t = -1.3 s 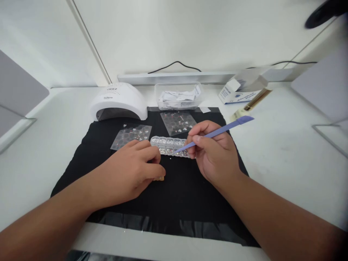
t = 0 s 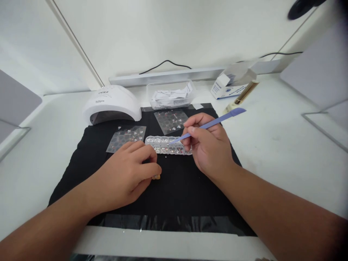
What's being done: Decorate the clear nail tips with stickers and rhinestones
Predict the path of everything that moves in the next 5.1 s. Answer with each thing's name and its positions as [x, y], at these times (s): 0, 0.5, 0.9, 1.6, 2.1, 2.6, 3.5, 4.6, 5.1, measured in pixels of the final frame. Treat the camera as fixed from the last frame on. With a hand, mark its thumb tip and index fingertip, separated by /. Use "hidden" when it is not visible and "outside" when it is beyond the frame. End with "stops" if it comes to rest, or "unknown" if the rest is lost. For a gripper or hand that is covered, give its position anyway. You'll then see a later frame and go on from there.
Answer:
purple tweezers: [207, 126] [206, 126] [207, 126] [202, 126] [199, 127] [197, 133] stops
left hand: [150, 169]/[159, 177] [148, 168]/[162, 174] [131, 141]/[129, 144] [112, 130]/[111, 124] [126, 133]/[126, 122] [133, 140]/[121, 118] [134, 145]/[124, 123] [132, 148]/[119, 130] [131, 148]/[119, 141]
right hand: [188, 130]/[186, 126] [188, 130]/[187, 127] [188, 129]/[187, 127] [184, 126]/[185, 129] [181, 126]/[183, 126] [177, 130]/[180, 131] stops

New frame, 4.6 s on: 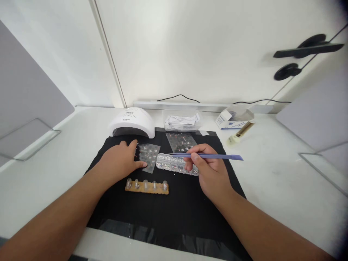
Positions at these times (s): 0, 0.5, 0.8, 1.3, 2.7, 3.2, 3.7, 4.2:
purple tweezers: [206, 156] [206, 156] [207, 156] [207, 156] [220, 180] stops
clear sticker sheet: [146, 156] [146, 156] [146, 160] [148, 152] [162, 159] [171, 179] [172, 183] [169, 184]
small white and red sticker: hidden hidden hidden hidden [164, 135] [163, 146] hidden hidden
left hand: [145, 161]/[136, 143] [145, 161]/[134, 153] [149, 170]/[139, 150] [146, 158]/[144, 135] [152, 159]/[157, 151] [158, 170]/[159, 148] [156, 167]/[161, 151] [158, 169]/[166, 162]
right hand: [191, 152]/[190, 153] [191, 152]/[190, 153] [190, 152]/[191, 153] [191, 152]/[190, 153] [204, 175]/[201, 174] [205, 175]/[201, 174] [203, 183]/[198, 178] [203, 180]/[197, 178]

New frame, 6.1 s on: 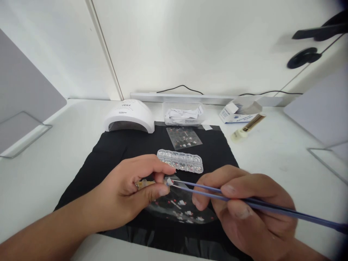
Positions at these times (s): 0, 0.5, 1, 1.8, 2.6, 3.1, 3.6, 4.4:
purple tweezers: [254, 204] [256, 204] [255, 199] [251, 199] [252, 205] [252, 207] [251, 208] [249, 210]
clear sticker sheet: [177, 204] [179, 212] [179, 216] [178, 214] [180, 220] [181, 219] [181, 211] [181, 211]
small white and red sticker: [169, 182] [171, 187] [171, 191] [172, 192] [174, 195] [174, 193] [172, 189] [171, 187]
left hand: [166, 186]/[175, 176] [169, 188]/[174, 189] [172, 192]/[171, 196] [171, 199]/[167, 202] [169, 196]/[169, 201] [170, 197]/[169, 200] [165, 192]/[178, 181] [166, 193]/[177, 177]
right hand: [231, 198]/[225, 192] [226, 196]/[222, 193] [227, 193]/[219, 193] [227, 193]/[219, 196] [227, 199]/[219, 197] [227, 207]/[218, 203] [232, 209]/[226, 205] [233, 211]/[224, 205]

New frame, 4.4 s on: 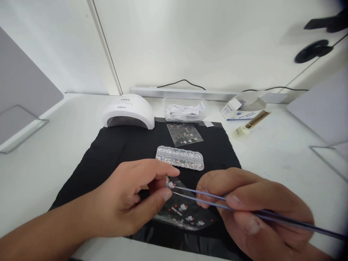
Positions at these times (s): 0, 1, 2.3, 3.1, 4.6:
purple tweezers: [258, 213] [263, 202] hidden [256, 210] [258, 212]
clear sticker sheet: [182, 210] [182, 220] [176, 208] [182, 217] [174, 216]
left hand: [166, 191]/[178, 175] [168, 193]/[182, 182] [170, 187]/[175, 188] stops
right hand: [239, 213]/[230, 207] [252, 204]/[240, 207] unknown

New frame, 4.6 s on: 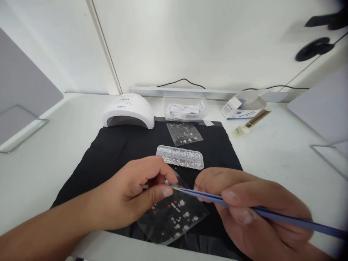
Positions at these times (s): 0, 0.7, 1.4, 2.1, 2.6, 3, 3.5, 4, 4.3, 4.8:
purple tweezers: [258, 211] [243, 180] [227, 185] [229, 181] [228, 177] [226, 171] stops
clear sticker sheet: [174, 215] [138, 145] stops
small white and red sticker: [172, 186] [167, 183] [161, 179] [159, 168] [159, 164] [162, 162] [165, 164] stops
left hand: [171, 188]/[174, 190] [132, 127]/[131, 119] [156, 179]/[159, 179] [153, 167]/[156, 171] [150, 165]/[156, 166] [150, 165]/[158, 164] [153, 168]/[162, 167] stops
right hand: [234, 207]/[228, 200] [211, 173]/[206, 175] [195, 180]/[185, 184] [201, 176]/[194, 175] [202, 171]/[198, 171] [204, 167]/[199, 165] [208, 164]/[202, 162] stops

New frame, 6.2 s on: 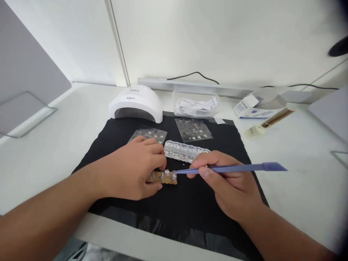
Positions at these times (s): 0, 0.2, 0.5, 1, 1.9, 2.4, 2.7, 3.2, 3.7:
purple tweezers: [228, 169] [222, 171] [215, 167] [211, 168] [210, 167] [211, 167] [210, 167] [216, 163] [227, 160]
left hand: [158, 182]/[160, 175] [159, 180]/[158, 175] [160, 180]/[158, 175] [160, 181]/[156, 175] [159, 183]/[156, 173] [160, 172]/[162, 179] [159, 171]/[163, 178] [159, 171]/[164, 178] [158, 173]/[167, 183]
right hand: [199, 164]/[193, 170] [194, 166]/[187, 172] [191, 165]/[185, 170] [189, 165]/[184, 171] [188, 164]/[183, 170] [188, 165]/[183, 170] [189, 165]/[185, 172] [194, 161]/[191, 166] [201, 157]/[199, 161]

